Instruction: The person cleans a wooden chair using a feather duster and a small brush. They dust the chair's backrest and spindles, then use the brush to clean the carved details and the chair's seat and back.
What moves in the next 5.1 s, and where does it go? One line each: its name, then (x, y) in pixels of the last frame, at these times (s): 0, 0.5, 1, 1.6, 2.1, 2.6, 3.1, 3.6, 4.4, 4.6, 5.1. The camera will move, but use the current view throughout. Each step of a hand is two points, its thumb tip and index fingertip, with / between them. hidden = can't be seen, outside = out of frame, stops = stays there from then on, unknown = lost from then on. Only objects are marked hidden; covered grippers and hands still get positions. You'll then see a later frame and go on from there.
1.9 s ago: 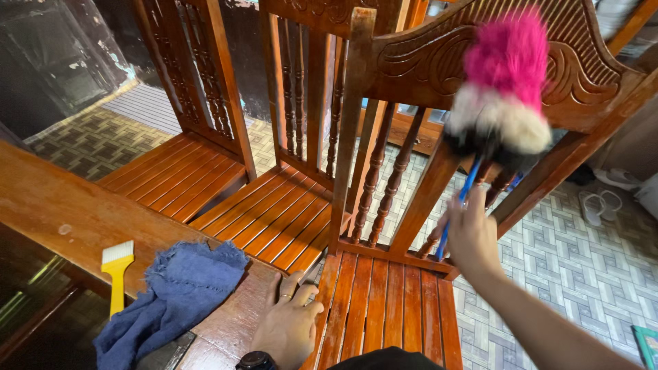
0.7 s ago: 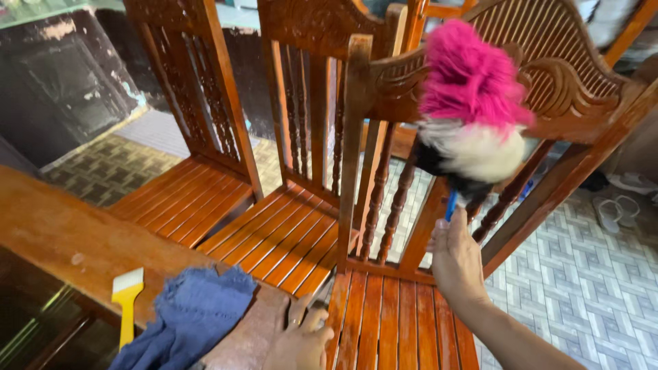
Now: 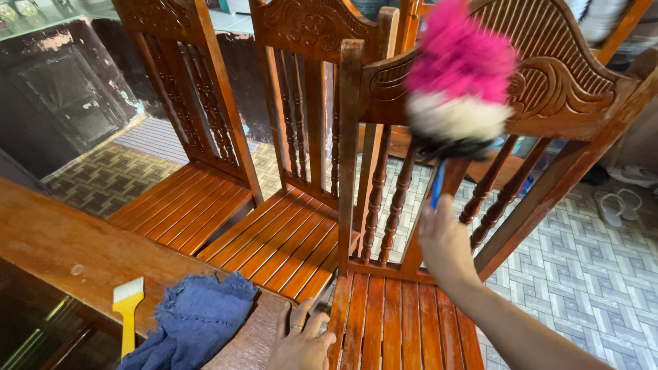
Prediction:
pink, white and black feather duster with blue handle: (452, 136) (402, 147) (404, 128) (412, 174) (420, 166) (418, 192) (403, 204) (387, 175) (374, 199) (379, 176) (385, 211)
left hand: (322, 357)/(328, 344) (326, 353)/(333, 341) (327, 359)/(333, 342) (377, 259)/(372, 228) (379, 268)/(375, 237) (407, 280)/(399, 248) (411, 274)/(402, 241) (373, 279)/(380, 239) (360, 263)/(368, 235) (361, 264)/(370, 236) (374, 253)/(378, 226)
right hand: (422, 231)/(425, 217) (430, 224)/(425, 205) (412, 209)/(425, 206) (446, 237)/(452, 235) (452, 239)/(457, 238) (463, 263)/(466, 260) (454, 273)/(459, 276) (407, 243)/(398, 255) (405, 254)/(396, 261) (412, 244)/(403, 248) (424, 271)/(425, 281)

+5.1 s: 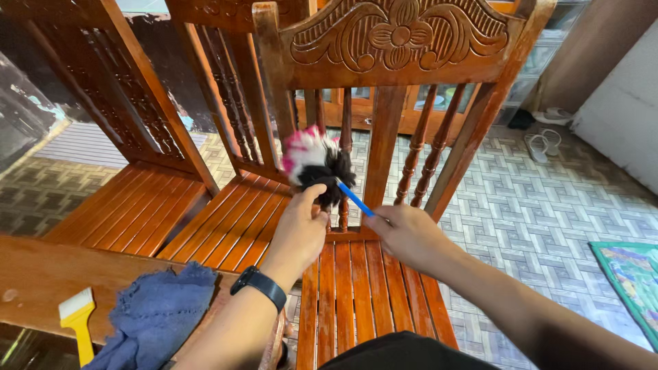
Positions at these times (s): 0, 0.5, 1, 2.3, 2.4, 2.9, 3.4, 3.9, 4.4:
pink, white and black feather duster with blue handle: (326, 173) (348, 158) (348, 140) (373, 164) (374, 129) (374, 162) (395, 194) (425, 154) (417, 159)
left hand: (323, 214)/(323, 189) (342, 220)/(335, 191) (349, 222)/(338, 194) (355, 233)/(345, 205) (356, 229)/(346, 201) (364, 233)/(354, 204) (360, 236)/(351, 209) (361, 241)/(352, 212) (368, 241)/(359, 213)
right hand: (368, 221)/(372, 231) (393, 211)/(380, 213) (385, 204)/(376, 211) (411, 211)/(399, 220) (415, 202)/(399, 207) (408, 211)/(397, 222) (450, 243)/(434, 250) (467, 225)/(449, 225) (450, 225)/(437, 229)

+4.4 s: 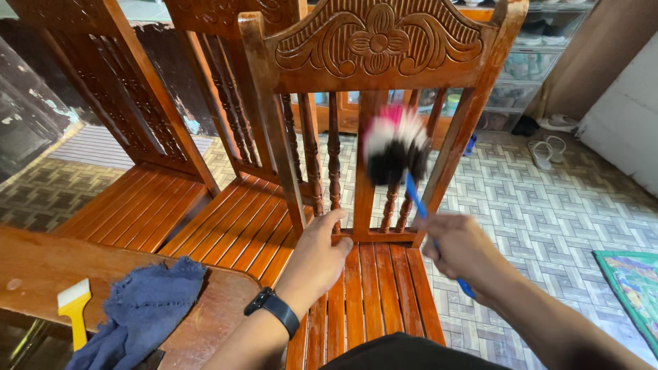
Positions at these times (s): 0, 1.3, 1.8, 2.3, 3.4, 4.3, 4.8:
pink, white and black feather duster with blue handle: (398, 159) (419, 175) (420, 164) (427, 198) (459, 129) (423, 196) (414, 228)
left hand: (348, 239)/(342, 212) (355, 243)/(347, 214) (358, 245)/(348, 217) (355, 245)/(347, 217) (359, 248)/(350, 219) (357, 252)/(349, 225) (354, 255)/(347, 229)
right hand: (428, 224)/(418, 228) (435, 237)/(424, 239) (446, 228)/(432, 221) (466, 256)/(450, 261) (476, 203)/(459, 204) (450, 253)/(432, 242) (449, 273)/(433, 273)

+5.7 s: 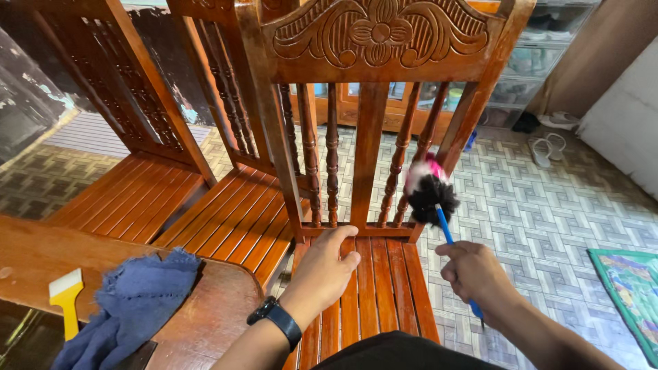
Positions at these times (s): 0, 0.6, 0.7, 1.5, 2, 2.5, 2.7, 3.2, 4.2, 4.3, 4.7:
pink, white and black feather duster with blue handle: (432, 196) (429, 186) (419, 197) (413, 162) (410, 200) (424, 207) (442, 199) (448, 188) (468, 114) (451, 142) (434, 178)
left hand: (357, 256)/(352, 232) (358, 255)/(355, 235) (357, 255)/(356, 234) (357, 253)/(357, 235) (355, 256)/(354, 238) (359, 254)/(360, 236) (359, 254)/(359, 235) (358, 251)/(357, 233) (342, 249)/(339, 229) (340, 248)/(337, 231) (337, 245)/(337, 228)
right hand: (451, 254)/(438, 253) (455, 253)/(444, 255) (449, 254)/(441, 254) (445, 237)/(438, 241) (449, 277)/(437, 261) (457, 265)/(447, 263) (468, 275)/(451, 253) (478, 259)/(457, 246) (400, 173)/(393, 180) (390, 187)/(386, 192) (390, 204)/(387, 208)

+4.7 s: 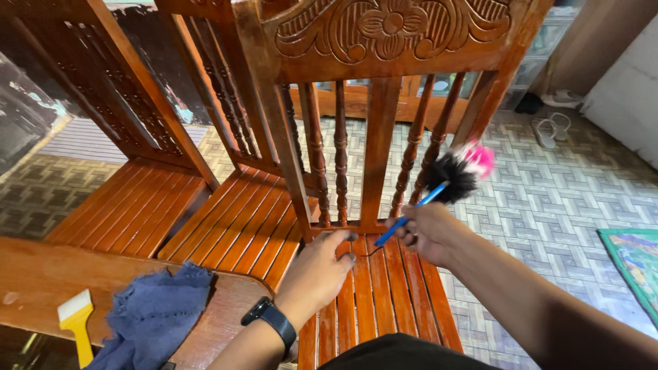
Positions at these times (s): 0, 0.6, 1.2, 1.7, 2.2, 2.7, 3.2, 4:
pink, white and black feather duster with blue handle: (451, 178) (470, 147) (473, 196) (509, 145) (528, 153) (526, 153) (539, 142) (528, 148)
left hand: (353, 255)/(351, 236) (354, 259)/(354, 242) (358, 265)/(364, 248) (387, 279)/(392, 262) (420, 260)/(422, 244) (506, 112)/(474, 112) (499, 67)/(457, 91) (483, 95)/(456, 82)
right hand: (405, 206)/(402, 211) (413, 203)/(409, 219) (458, 239)/(443, 243) (508, 252)/(500, 236) (549, 239)/(530, 230) (557, 232)/(533, 229) (590, 224)/(559, 222) (569, 233)/(542, 228)

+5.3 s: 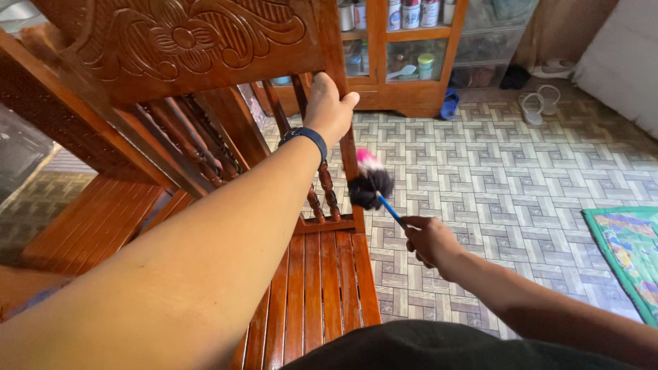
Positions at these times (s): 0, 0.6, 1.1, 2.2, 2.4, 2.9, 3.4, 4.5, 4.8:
pink, white and black feather duster with blue handle: (371, 187) (370, 216) (374, 236) (347, 273) (348, 234) (348, 214) (337, 208) (340, 204) (323, 238)
left hand: (353, 94)/(332, 86) (355, 97)/(334, 88) (364, 97)/(341, 94) (364, 97)/(344, 97) (365, 98)/(344, 95) (365, 100)/(344, 96) (332, 117)/(323, 86) (287, 235)/(289, 211) (274, 234)/(276, 211)
right hand: (410, 233)/(402, 222) (398, 241)/(397, 250) (402, 284)/(407, 278) (389, 293)/(378, 292) (384, 278)/(376, 269) (388, 267)/(383, 259) (365, 272)/(358, 268) (382, 272)/(383, 276) (368, 293)/(367, 288)

